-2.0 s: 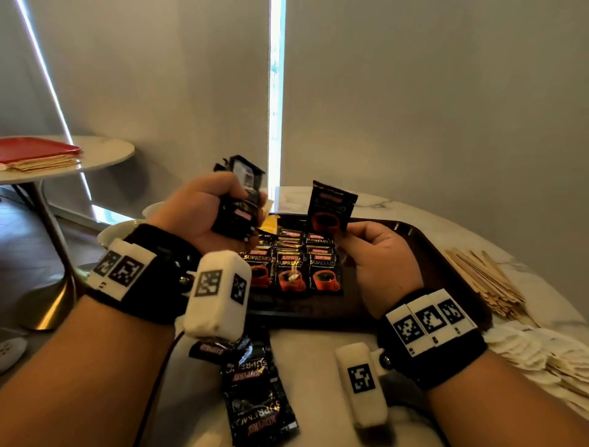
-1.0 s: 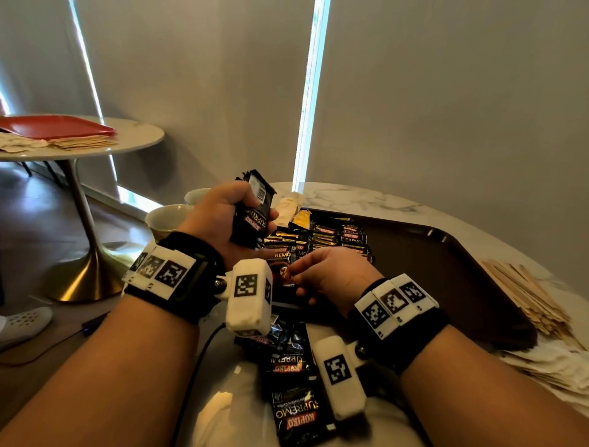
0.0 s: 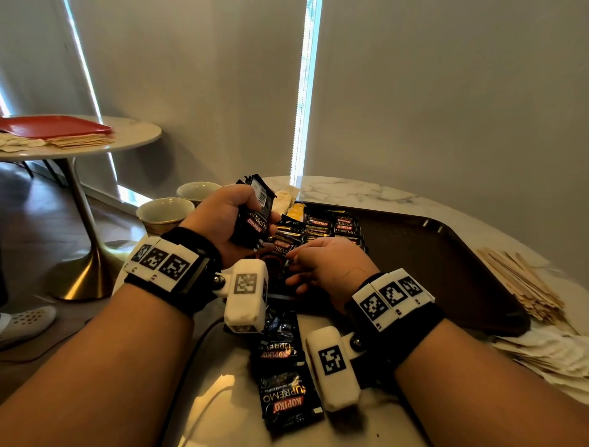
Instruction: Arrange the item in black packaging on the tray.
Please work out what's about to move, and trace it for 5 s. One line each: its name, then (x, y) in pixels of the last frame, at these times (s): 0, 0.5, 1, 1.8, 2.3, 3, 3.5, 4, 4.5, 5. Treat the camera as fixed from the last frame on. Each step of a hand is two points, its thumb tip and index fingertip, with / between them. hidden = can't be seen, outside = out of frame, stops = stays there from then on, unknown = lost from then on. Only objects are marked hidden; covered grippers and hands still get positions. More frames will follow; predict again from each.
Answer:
bunch of black coffee sachets: (253, 213) (252, 217) (255, 218) (263, 237) (242, 220) (245, 218) (250, 223) (256, 233) stops
black Kopiko coffee sachet: hidden hidden hidden (282, 225) (307, 213) (283, 257) (281, 262) (280, 263) (274, 267) (278, 268)
left hand: (259, 206)/(273, 207) (258, 212)/(270, 215) (259, 215)/(268, 214) (279, 221)/(289, 234) (254, 192)/(262, 199) (256, 197)/(268, 199) (261, 203)/(272, 205) (268, 215)/(278, 218) (268, 213)/(278, 217) (266, 210)/(275, 215)
right hand: (295, 259)/(288, 261) (297, 258)/(289, 253) (302, 253)/(290, 249) (299, 238)/(290, 216) (311, 223)/(309, 226) (296, 262)/(295, 254) (293, 269)/(291, 260) (294, 269)/(290, 265) (294, 258)/(282, 248) (299, 257)/(286, 245)

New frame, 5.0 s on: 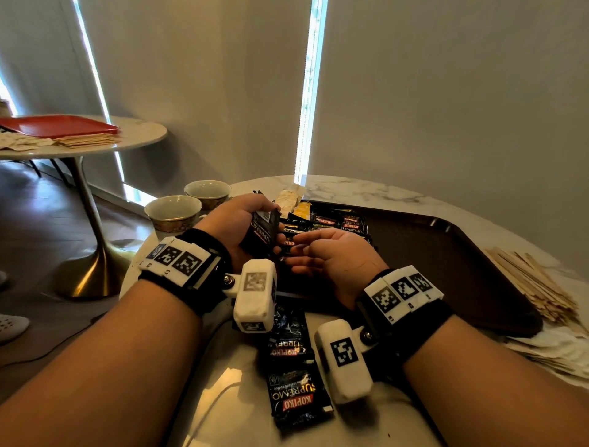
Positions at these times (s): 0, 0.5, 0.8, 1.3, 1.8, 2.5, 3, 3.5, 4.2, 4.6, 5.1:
bunch of black coffee sachets: (261, 229) (261, 225) (268, 224) (281, 237) (286, 246) (274, 236) (277, 237) (277, 239) (275, 232) (277, 232) (282, 240)
black Kopiko coffee sachet: hidden hidden hidden (292, 229) (312, 221) (329, 251) (323, 265) stops
left hand: (274, 208)/(283, 213) (273, 190)/(286, 208) (271, 197)/(292, 204) (293, 212)/(304, 219) (301, 210)/(316, 224) (285, 206)/(295, 212) (293, 209)/(300, 214) (294, 211)/(302, 217) (278, 202)/(302, 213) (283, 211)/(300, 203) (296, 213)/(307, 219)
right hand: (307, 256)/(294, 243) (308, 247)/(297, 236) (324, 228)/(317, 214) (319, 247)/(302, 224) (324, 232)/(318, 226) (340, 253)/(337, 231) (340, 259)/(334, 242) (342, 255)/(338, 239) (341, 232)/(339, 225) (325, 250)/(308, 223) (331, 228)/(324, 219)

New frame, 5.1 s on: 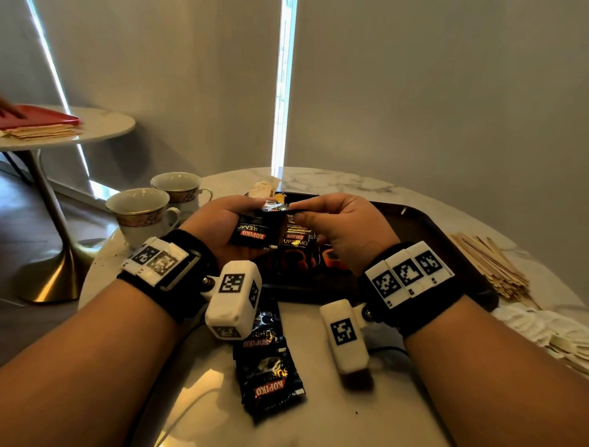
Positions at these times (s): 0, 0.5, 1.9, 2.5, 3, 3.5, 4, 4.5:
black Kopiko coffee sachet: (275, 209) (317, 205) (325, 260) (326, 262) (326, 262) (326, 240) stops
left hand: (267, 203)/(279, 210) (261, 198)/(279, 210) (257, 199)/(278, 209) (249, 202)/(280, 207) (249, 206)/(277, 208) (250, 205)/(278, 205) (256, 209)/(277, 204) (269, 212)/(284, 205)
right hand: (301, 217)/(294, 208) (333, 196)/(330, 190) (338, 239)/(339, 235) (339, 229)/(342, 232) (340, 211)/(347, 226) (335, 193)/(331, 216) (323, 217)/(320, 206) (290, 242)/(278, 221)

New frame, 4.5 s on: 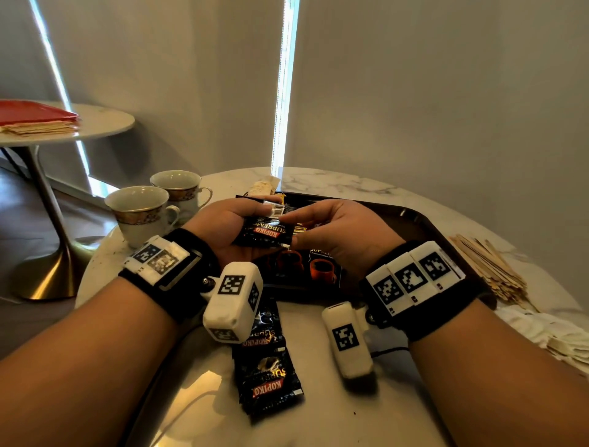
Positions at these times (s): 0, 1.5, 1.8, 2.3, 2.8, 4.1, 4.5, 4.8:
black Kopiko coffee sachet: (271, 224) (327, 265) (326, 269) (324, 275) stops
black Kopiko coffee sachet: hidden hidden hidden hidden hidden (308, 208) (298, 250) (296, 257)
left hand: (269, 211)/(285, 204) (259, 198)/(278, 207) (259, 199)/(279, 206) (256, 198)/(277, 206) (253, 201)/(282, 209) (255, 193)/(276, 202) (261, 202)/(279, 207) (267, 211)/(286, 217)
right hand: (290, 242)/(278, 220) (339, 256)/(330, 243) (341, 252)/(332, 243) (333, 232)/(334, 236) (331, 225)/(328, 213) (313, 209)/(315, 205) (310, 241)/(307, 227) (309, 247)/(305, 232)

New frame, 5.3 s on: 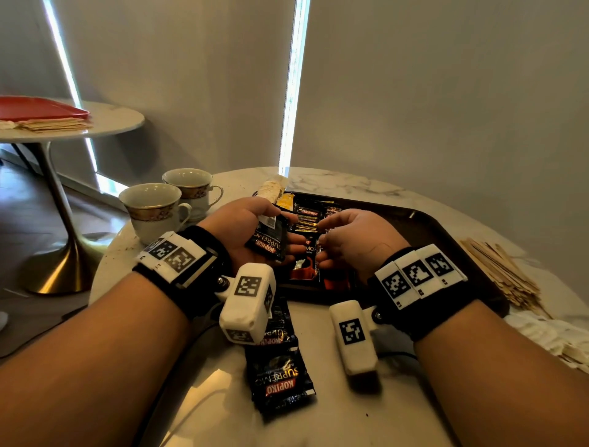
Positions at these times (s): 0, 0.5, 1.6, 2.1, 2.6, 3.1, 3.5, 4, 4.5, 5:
bunch of black coffee sachets: (268, 236) (267, 232) (304, 208) (271, 238) (266, 244) (266, 251) stops
pile of black Kopiko sachets: (277, 357) (277, 357) (277, 357) (277, 357) (277, 357) (277, 357) (277, 357) (268, 349) (262, 324) (358, 200)
left hand: (279, 213)/(299, 221) (273, 207)/(297, 216) (225, 158)/(252, 176) (224, 170)/(252, 190) (236, 188)/(260, 208) (238, 192)/(262, 211) (222, 188)/(239, 196) (214, 185)/(225, 192) (214, 186)/(226, 194) (263, 177)/(267, 185)
right hand: (321, 243)/(318, 231) (321, 238)/(315, 233) (315, 208)/(317, 209) (285, 239)/(287, 225) (272, 235)/(267, 232) (285, 241)/(277, 233) (278, 289)/(247, 268) (282, 392)/(223, 314) (271, 333)/(235, 309) (346, 205)/(356, 185)

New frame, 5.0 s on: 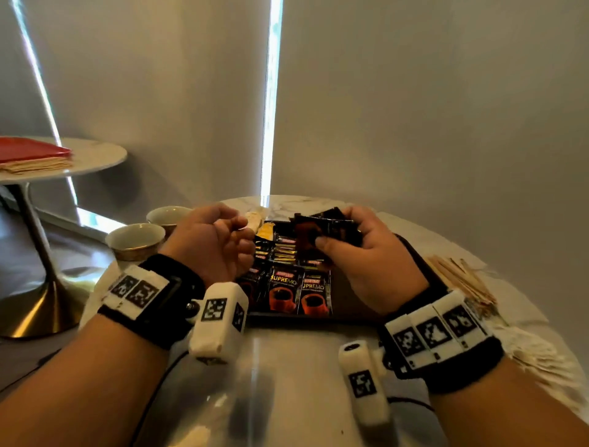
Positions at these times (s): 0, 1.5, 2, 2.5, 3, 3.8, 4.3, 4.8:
pile of black Kopiko sachets: (324, 234) (331, 253) (307, 259) (294, 268) (254, 226) (274, 255) (276, 248) (286, 264)
black Kopiko coffee sachet: hidden hidden (323, 248) (329, 250) (325, 279) (316, 292) (318, 297) (318, 297)
left hand: (240, 217)/(244, 224) (328, 233)/(343, 243) (313, 238)/(327, 233) (311, 243)/(318, 250) (257, 208)/(274, 205) (280, 237)/(295, 235) (280, 229)/(300, 231) (295, 242)/(309, 236)
right hand: (312, 241)/(320, 222) (320, 285)/(337, 250) (342, 261)/(330, 240) (334, 255)/(334, 249) (336, 280)/(331, 257) (330, 287)/(326, 269) (330, 267)/(329, 254) (315, 270)/(309, 248)

